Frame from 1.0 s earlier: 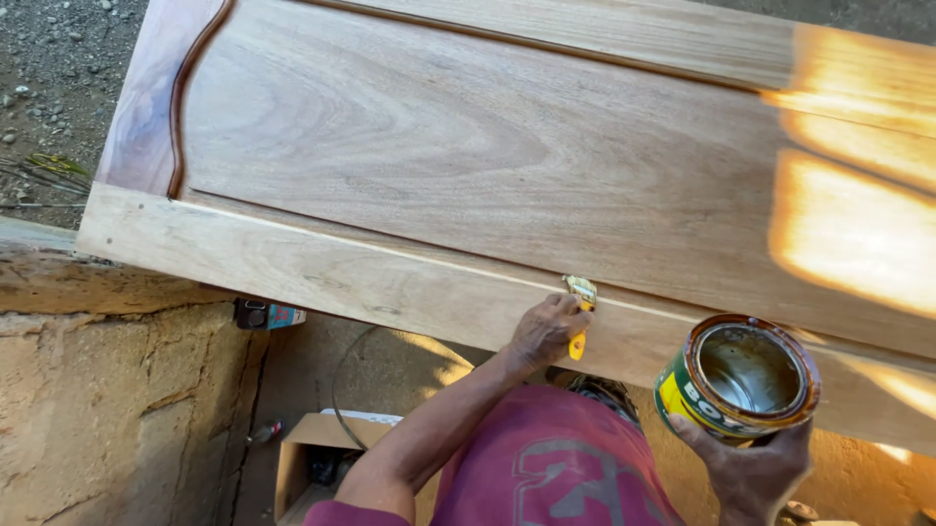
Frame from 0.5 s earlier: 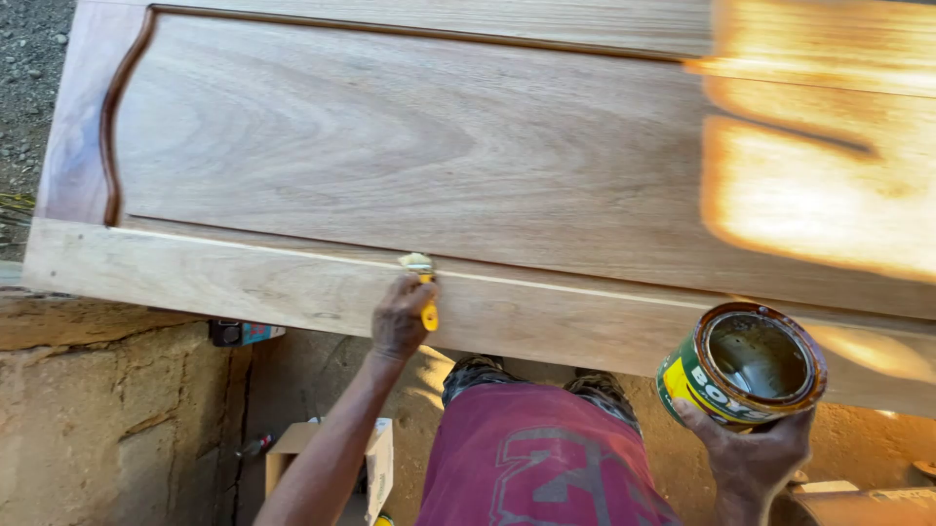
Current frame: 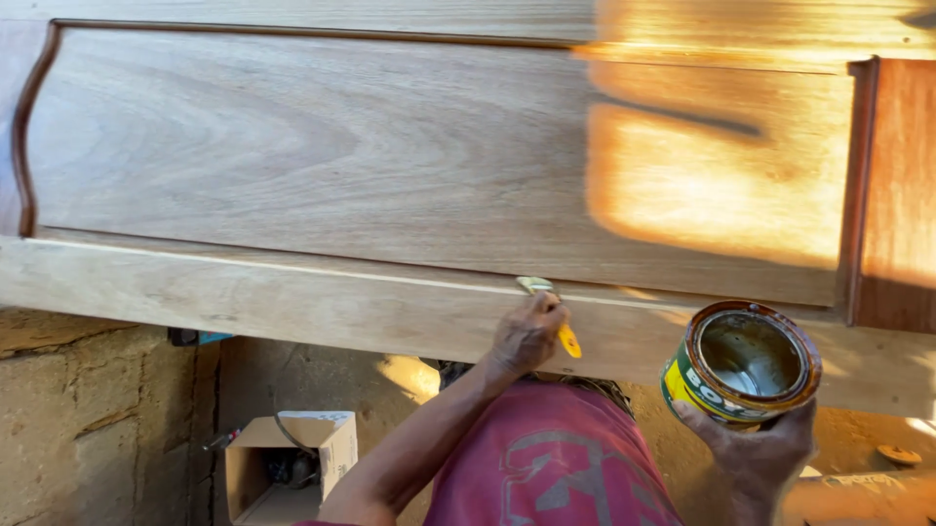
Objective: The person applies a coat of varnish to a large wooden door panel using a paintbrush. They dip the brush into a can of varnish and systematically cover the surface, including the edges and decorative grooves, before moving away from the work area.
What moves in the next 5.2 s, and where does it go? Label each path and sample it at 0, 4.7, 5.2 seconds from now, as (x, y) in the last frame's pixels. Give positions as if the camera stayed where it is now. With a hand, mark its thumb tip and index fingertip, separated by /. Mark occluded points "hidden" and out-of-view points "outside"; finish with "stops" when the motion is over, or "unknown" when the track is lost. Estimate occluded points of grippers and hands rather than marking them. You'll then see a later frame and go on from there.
yellow-handled paintbrush: (553, 311) (518, 258) (756, 291)
left hand: (560, 323)/(561, 312) (520, 266)/(523, 261) (769, 296)/(770, 281)

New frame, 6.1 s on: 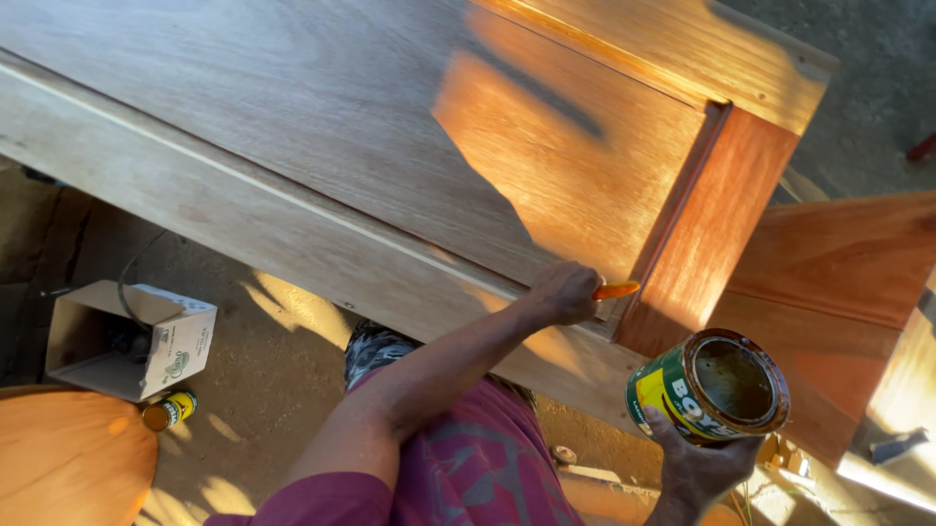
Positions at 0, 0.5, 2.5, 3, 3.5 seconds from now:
yellow-handled paintbrush: (600, 292) (601, 269) (383, 315) (163, 189) (369, 227)
open green and yellow varnish can: (711, 390) (717, 397) hidden hidden (432, 294)
left hand: (587, 301)/(588, 300) (601, 288)/(597, 282) (394, 306)/(388, 301) (187, 178)/(178, 185) (367, 222)/(365, 214)

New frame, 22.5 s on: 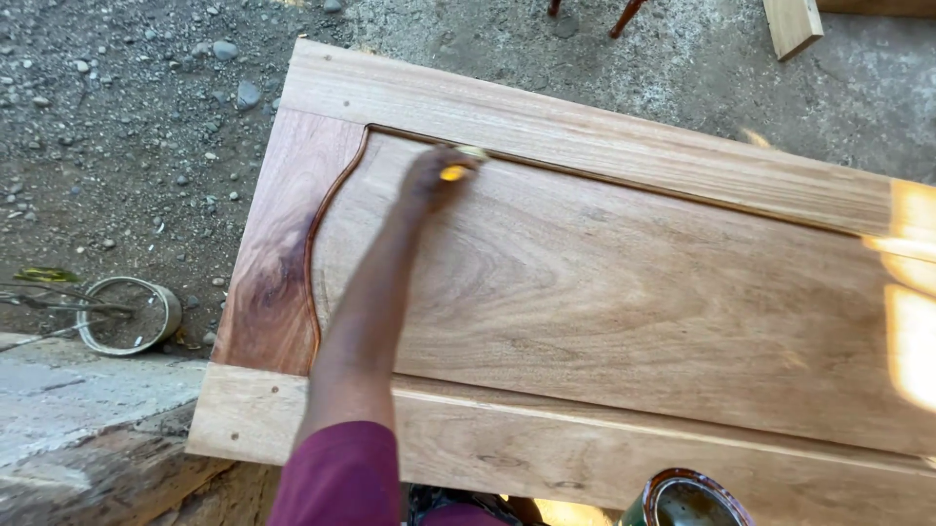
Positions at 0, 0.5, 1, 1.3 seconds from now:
yellow-handled paintbrush: (461, 165) (396, 256) (551, 463) (555, 499)
open green and yellow varnish can: hidden hidden (747, 500) (768, 489)
left hand: (467, 169)/(470, 167) (378, 250)/(400, 257) (528, 467)/(545, 451) (540, 504)/(550, 483)

